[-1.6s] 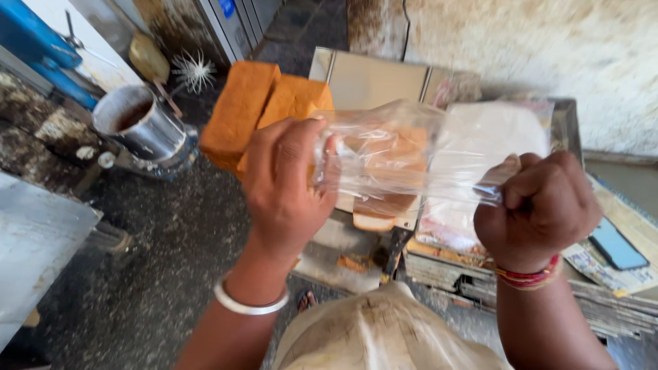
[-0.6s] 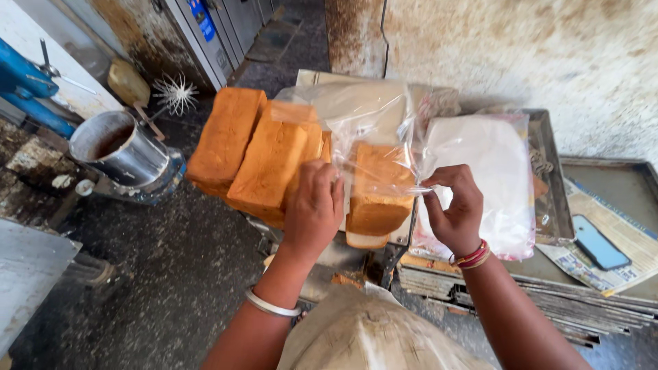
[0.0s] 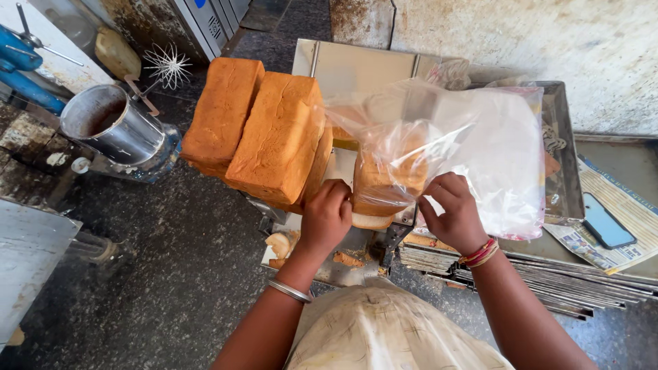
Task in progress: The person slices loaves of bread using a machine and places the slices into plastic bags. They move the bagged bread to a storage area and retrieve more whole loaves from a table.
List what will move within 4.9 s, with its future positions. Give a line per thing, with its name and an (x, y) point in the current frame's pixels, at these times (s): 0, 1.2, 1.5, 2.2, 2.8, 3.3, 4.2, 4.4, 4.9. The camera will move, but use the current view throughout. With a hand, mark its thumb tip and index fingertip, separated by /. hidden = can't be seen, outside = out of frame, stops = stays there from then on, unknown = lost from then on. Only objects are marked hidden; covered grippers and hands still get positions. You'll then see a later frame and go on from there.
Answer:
clear plastic bag: (401, 144) (399, 159) (387, 179) (398, 189) (399, 197) (390, 203) (377, 163) (372, 154) (373, 147)
sliced bread loaf: (389, 177) (389, 177) (387, 186) (391, 191) (391, 199) (383, 192) (360, 167) (359, 164) (355, 168)
left hand: (344, 196)/(348, 192) (336, 169)/(339, 135) (393, 242)/(383, 172) (370, 244)/(376, 209) (372, 230)/(367, 223) (378, 203)/(353, 223) (337, 160)/(322, 164) (315, 132)/(300, 141) (317, 112)/(324, 92)
right hand: (419, 200)/(423, 193) (454, 191)/(450, 160) (399, 216)/(393, 200) (387, 253)/(386, 202) (396, 244)/(389, 224) (424, 197)/(433, 210) (437, 127)/(426, 113) (438, 106)/(428, 98) (442, 88)/(429, 58)

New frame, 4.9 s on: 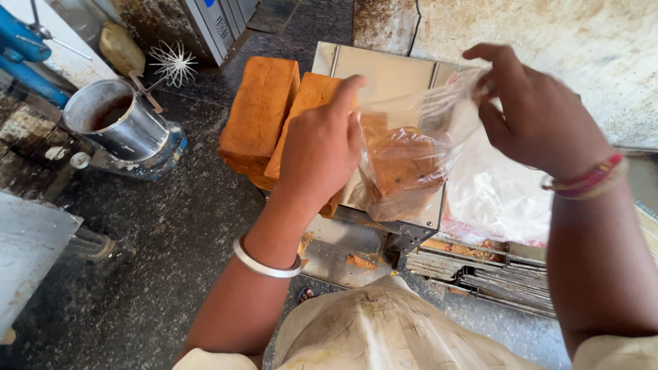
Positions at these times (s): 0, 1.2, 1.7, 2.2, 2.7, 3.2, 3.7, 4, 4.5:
clear plastic bag: (409, 154) outside outside hidden hidden hidden hidden hidden hidden
sliced bread loaf: (403, 173) outside outside hidden hidden hidden hidden hidden hidden
left hand: (356, 117)/(364, 99) outside outside unknown
right hand: (477, 101)/(466, 72) outside outside unknown

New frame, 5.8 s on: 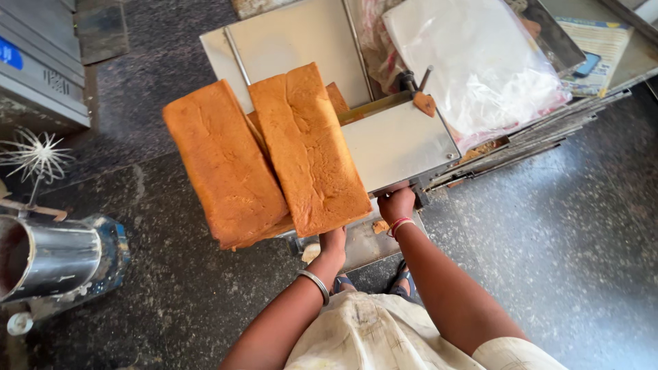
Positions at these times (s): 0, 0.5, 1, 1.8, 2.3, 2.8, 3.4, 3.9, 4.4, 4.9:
left hand: (336, 212)/(335, 212) (338, 213)/(335, 207) (343, 212)/(337, 207) (343, 217)/(340, 209) (344, 218)/(341, 209) (346, 216)/(341, 207) (347, 200)/(327, 189) (344, 212)/(330, 204) (347, 217)/(335, 214) (354, 215)/(334, 217)
right hand: (381, 192)/(387, 189) (381, 193)/(391, 190) (377, 192)/(384, 190) (377, 197)/(388, 193) (374, 199)/(388, 194) (374, 200)/(388, 196) (375, 200)/(382, 199) (371, 203)/(383, 201) (371, 207)/(376, 203) (374, 210)/(378, 197)

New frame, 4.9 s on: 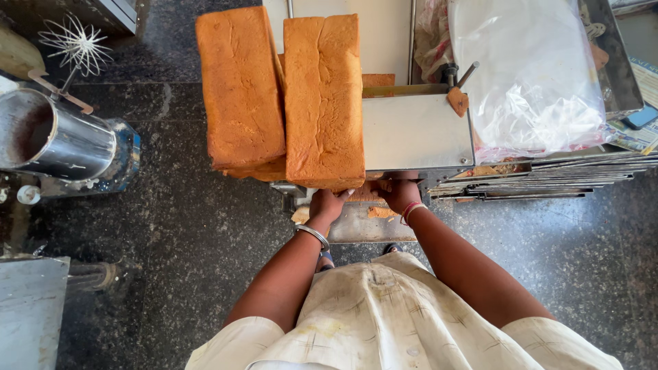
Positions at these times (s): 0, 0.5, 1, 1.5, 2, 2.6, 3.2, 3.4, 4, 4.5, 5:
sliced bread loaf: (363, 192) (366, 194) (364, 195) (398, 230) (518, 128) (502, 71) stops
clear plastic bag: hidden hidden hidden hidden hidden hidden (580, 85) (596, 106) (617, 132) outside outside
left hand: (353, 191)/(334, 187) (353, 195)/(335, 187) (353, 202)/(331, 183) (376, 257)/(361, 231) (549, 198)/(547, 131) (551, 139)/(557, 85) (585, 169)/(571, 140) (570, 142)/(561, 143) (558, 178)/(563, 165) outside outside
right hand: (374, 192)/(383, 182) (375, 197)/(383, 187) (378, 199)/(388, 188) (419, 236)/(431, 235) (513, 147)/(484, 135) (551, 116)/(586, 76) (565, 164)/(576, 159) (650, 141)/outside outside outside outside

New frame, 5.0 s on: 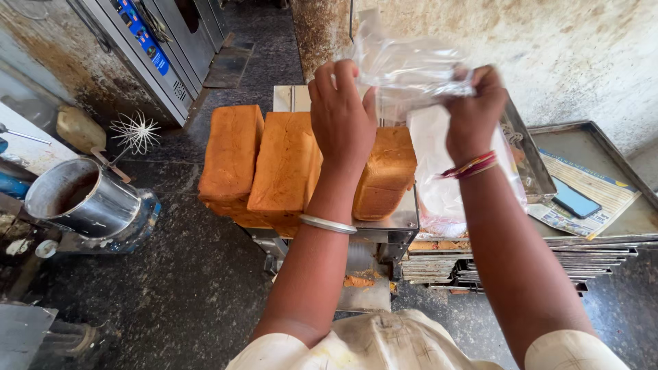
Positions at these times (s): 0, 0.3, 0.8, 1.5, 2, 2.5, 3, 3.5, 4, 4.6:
sliced bread loaf: (386, 173) (386, 173) (386, 173) (386, 173) (388, 171) (391, 188) (372, 304) outside outside hidden
clear plastic bag: (406, 72) (394, 80) (393, 126) (395, 155) (390, 169) (397, 187) (370, 294) outside outside hidden
left hand: (371, 90)/(355, 75) (363, 95)/(354, 78) (355, 153)/(355, 148) (361, 228)/(336, 197) (407, 212)/(359, 154) (379, 235)/(351, 186) (366, 351)/(355, 331) outside outside unknown
right hand: (454, 89)/(469, 93) (432, 81)/(441, 92) (430, 139)/(433, 129) (433, 203)/(427, 193) (431, 180)/(395, 173) (381, 247)/(379, 218) (391, 333)/(381, 320) outside outside unknown

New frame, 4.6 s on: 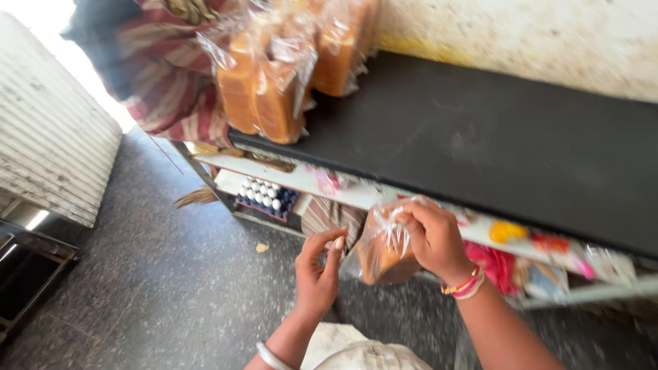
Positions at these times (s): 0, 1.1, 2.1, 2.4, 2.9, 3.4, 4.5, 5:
sliced bread loaf: (391, 250) (353, 65) hidden hidden hidden hidden hidden hidden
clear plastic bag: (389, 239) (354, 57) hidden hidden hidden hidden hidden hidden
left hand: (338, 242)/(341, 233) (273, 233)/(246, 226) outside outside unknown
right hand: (401, 214)/(399, 212) (299, 187)/(290, 169) outside outside unknown

